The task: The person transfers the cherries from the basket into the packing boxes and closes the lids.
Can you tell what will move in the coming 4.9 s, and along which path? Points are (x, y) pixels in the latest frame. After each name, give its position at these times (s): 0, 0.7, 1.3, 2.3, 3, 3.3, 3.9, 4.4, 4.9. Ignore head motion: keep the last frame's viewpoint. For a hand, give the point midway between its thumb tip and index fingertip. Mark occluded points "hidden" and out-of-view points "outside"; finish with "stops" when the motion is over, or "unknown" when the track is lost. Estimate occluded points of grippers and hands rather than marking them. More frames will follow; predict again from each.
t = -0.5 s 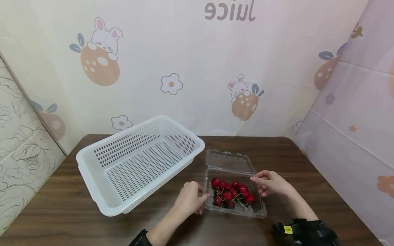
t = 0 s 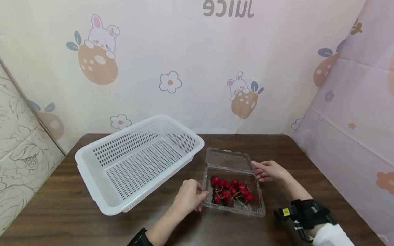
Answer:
left hand: (212, 194) (212, 195) (212, 194) (212, 194) (213, 194) (213, 194) (210, 191) (222, 181) (230, 193)
right hand: (260, 166) (256, 162) (258, 156) (269, 157) (269, 173) (269, 182) (266, 190) (259, 198) (257, 201)

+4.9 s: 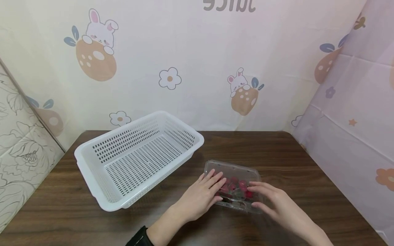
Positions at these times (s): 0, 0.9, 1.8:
right hand: (257, 198) (274, 194) (268, 207)

